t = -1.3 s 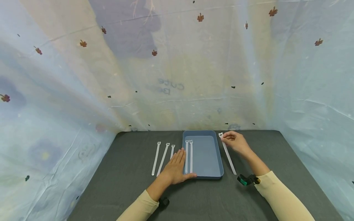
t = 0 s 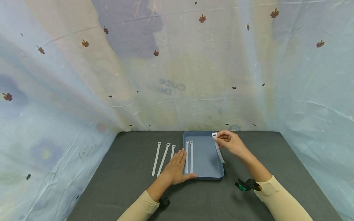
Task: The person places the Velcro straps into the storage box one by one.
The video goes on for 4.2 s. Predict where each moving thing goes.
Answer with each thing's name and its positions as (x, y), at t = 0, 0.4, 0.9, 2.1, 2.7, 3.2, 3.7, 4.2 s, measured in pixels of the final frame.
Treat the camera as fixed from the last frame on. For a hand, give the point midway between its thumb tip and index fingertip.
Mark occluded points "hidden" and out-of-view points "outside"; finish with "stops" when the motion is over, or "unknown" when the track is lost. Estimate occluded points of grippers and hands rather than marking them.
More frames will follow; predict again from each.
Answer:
white Velcro strap: (218, 149) (217, 147) (208, 151) (203, 149) (202, 150) (200, 154) (199, 157) (197, 157)
right hand: (213, 139) (212, 138) (205, 142) (200, 138) (200, 138) (197, 141) (196, 145) (195, 145)

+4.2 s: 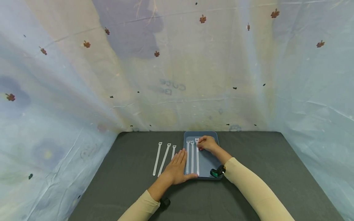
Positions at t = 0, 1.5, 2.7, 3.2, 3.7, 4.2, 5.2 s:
right hand: (196, 145) (195, 145) (205, 146) (212, 155) (211, 162) unknown

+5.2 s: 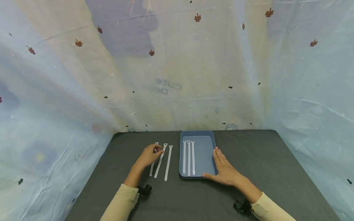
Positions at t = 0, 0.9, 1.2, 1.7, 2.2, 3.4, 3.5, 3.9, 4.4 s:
white Velcro strap: (153, 162) (154, 159) (154, 159) (154, 159) (154, 159) (156, 151) (158, 149) (168, 145) (185, 146)
left hand: (160, 151) (153, 150) (153, 150) (153, 150) (153, 152) (156, 145) (157, 143) (167, 139) (182, 139)

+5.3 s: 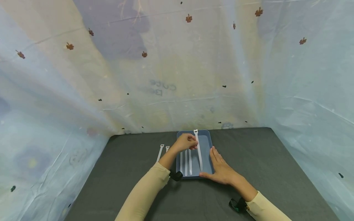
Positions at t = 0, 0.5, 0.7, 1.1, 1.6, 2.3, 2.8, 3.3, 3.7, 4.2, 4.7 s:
white Velcro strap: (199, 150) (201, 153) (202, 154) (206, 155) (208, 156) stops
left hand: (196, 143) (198, 147) (198, 147) (202, 148) (204, 150) (204, 152) (199, 148) (191, 143) (179, 142) (166, 145) (159, 148)

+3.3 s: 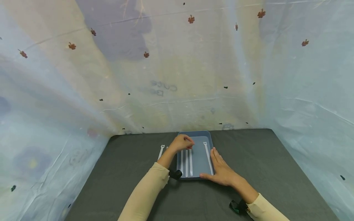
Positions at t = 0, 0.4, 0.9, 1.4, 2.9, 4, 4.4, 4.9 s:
left hand: (192, 144) (180, 143) (167, 146) (160, 149) (158, 153) (158, 151) (158, 149) (161, 143)

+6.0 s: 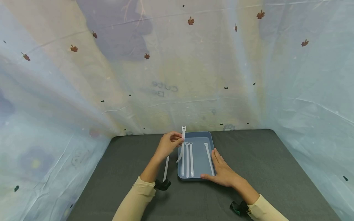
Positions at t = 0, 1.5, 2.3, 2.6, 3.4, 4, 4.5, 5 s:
white Velcro strap: (183, 145) (200, 153) (203, 157) (204, 158) stops
left hand: (181, 139) (196, 144) (198, 149) (200, 151) (200, 152) (200, 152) (199, 150) (190, 146)

